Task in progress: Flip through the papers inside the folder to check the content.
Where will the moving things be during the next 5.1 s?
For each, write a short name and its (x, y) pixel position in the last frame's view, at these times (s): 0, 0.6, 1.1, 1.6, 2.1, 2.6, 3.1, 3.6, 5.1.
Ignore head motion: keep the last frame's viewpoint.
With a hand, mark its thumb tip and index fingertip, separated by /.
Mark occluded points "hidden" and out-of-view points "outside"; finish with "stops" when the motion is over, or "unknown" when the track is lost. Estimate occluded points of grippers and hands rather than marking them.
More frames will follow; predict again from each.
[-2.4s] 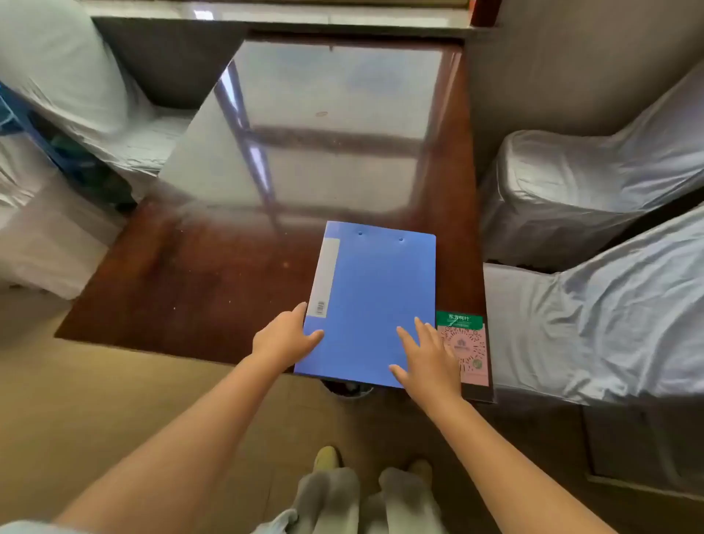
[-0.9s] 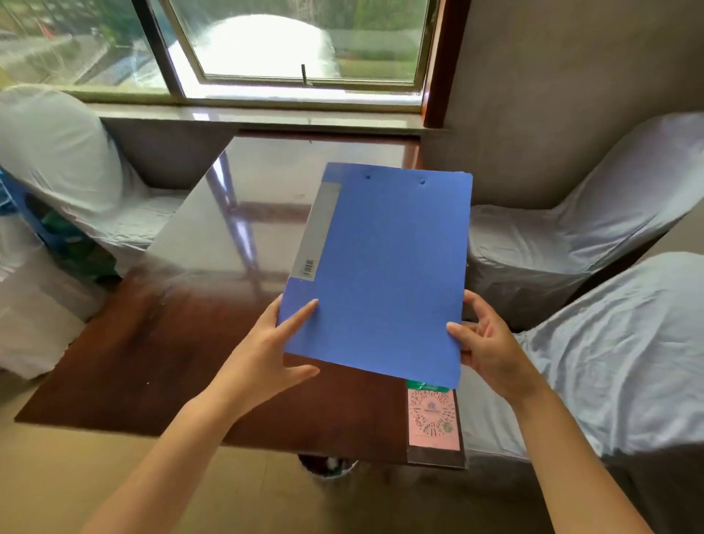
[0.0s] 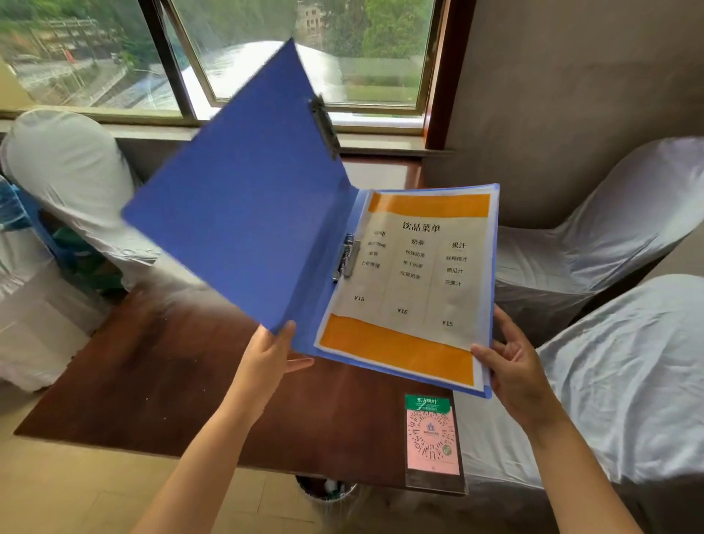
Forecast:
blue folder: (330, 248) (311, 268) (304, 268) (313, 277) (294, 284) (298, 291) (287, 289) (308, 288) (309, 282)
clipped drink menu pages: (412, 281) (407, 276) (400, 266) (358, 265) (341, 279) (331, 284) (320, 292) (346, 283) (344, 279)
left hand: (297, 313)/(295, 300) (301, 367)/(301, 348) (294, 366)/(291, 345) (313, 381)/(314, 369) (295, 391)/(290, 362) (284, 402)/(278, 372) (283, 403)/(277, 372) (306, 398)/(307, 371) (290, 390)/(287, 360)
right hand: (471, 345)/(480, 303) (482, 353)/(497, 285) (477, 313)/(478, 314) (344, 329)/(332, 287) (458, 340)/(488, 277) (483, 360)/(478, 344) (484, 323)/(474, 309) (331, 373)/(342, 338) (498, 350)/(499, 346)

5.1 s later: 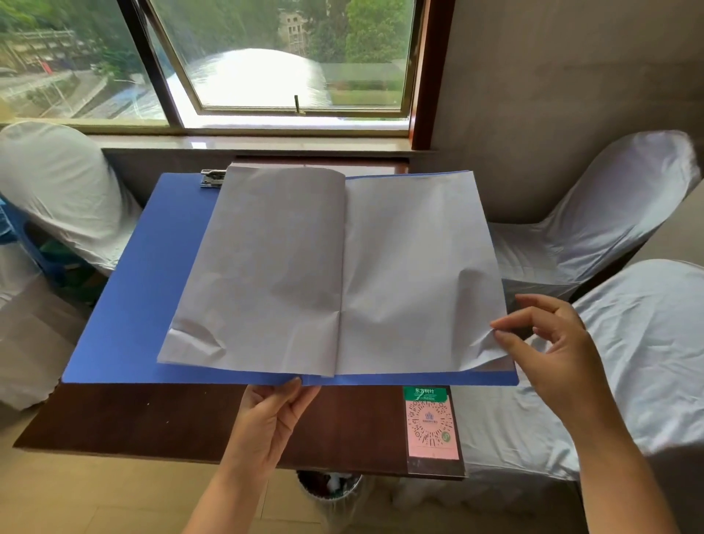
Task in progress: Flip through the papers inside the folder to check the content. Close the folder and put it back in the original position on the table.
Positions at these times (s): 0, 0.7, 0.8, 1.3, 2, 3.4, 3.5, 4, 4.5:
blue folder: (308, 277) (318, 286) (317, 287) (306, 283) (293, 282) (367, 299) (364, 311) (342, 371) (338, 380)
clipped drink menu pages: (342, 272) (361, 272) (363, 276) (356, 282) (334, 280) hidden hidden hidden hidden
left hand: (294, 382)/(290, 353) (314, 386)/(309, 346) (315, 386)/(309, 345) (316, 388)/(312, 349) (288, 386)/(284, 359) (270, 361)/(290, 349) (272, 368)/(289, 356) (274, 415)/(281, 409) (275, 421)/(270, 412)
right hand: (489, 332)/(489, 327) (342, 343)/(343, 277) (338, 349)/(334, 289) (334, 344)/(330, 303) (483, 334)/(475, 298) (458, 340)/(448, 325) (446, 351)/(440, 342) (404, 406)/(408, 406) (394, 419)/(402, 420)

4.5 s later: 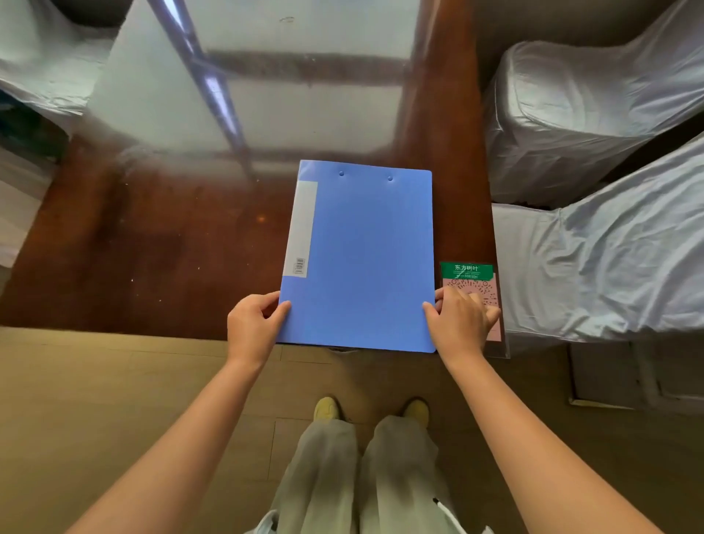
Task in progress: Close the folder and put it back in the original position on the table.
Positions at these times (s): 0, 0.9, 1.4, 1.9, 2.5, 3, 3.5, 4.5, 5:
left hand: (287, 301)/(280, 291) (306, 360)/(320, 323) (311, 359)/(324, 323) (312, 361)/(325, 324) (315, 359)/(324, 324) (311, 359)/(323, 324) stops
right hand: (428, 299)/(437, 300) (411, 361)/(411, 320) (417, 360)/(415, 320) (419, 360)/(417, 321) (412, 349)/(413, 312) (514, 309)/(499, 305) (503, 298)/(476, 292) (489, 312)/(482, 292) (490, 311)/(483, 291)

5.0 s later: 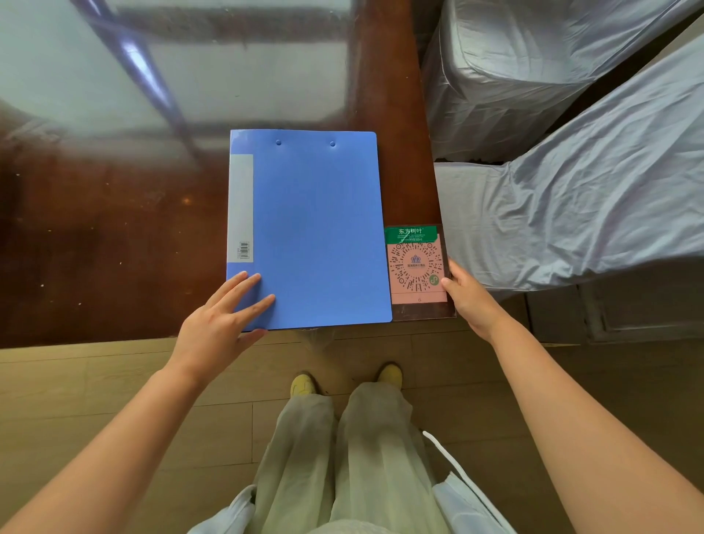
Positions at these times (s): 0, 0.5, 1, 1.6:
right hand: (438, 273)/(431, 253) (442, 266)/(461, 248) (367, 331)/(363, 297) (363, 329)/(359, 295)

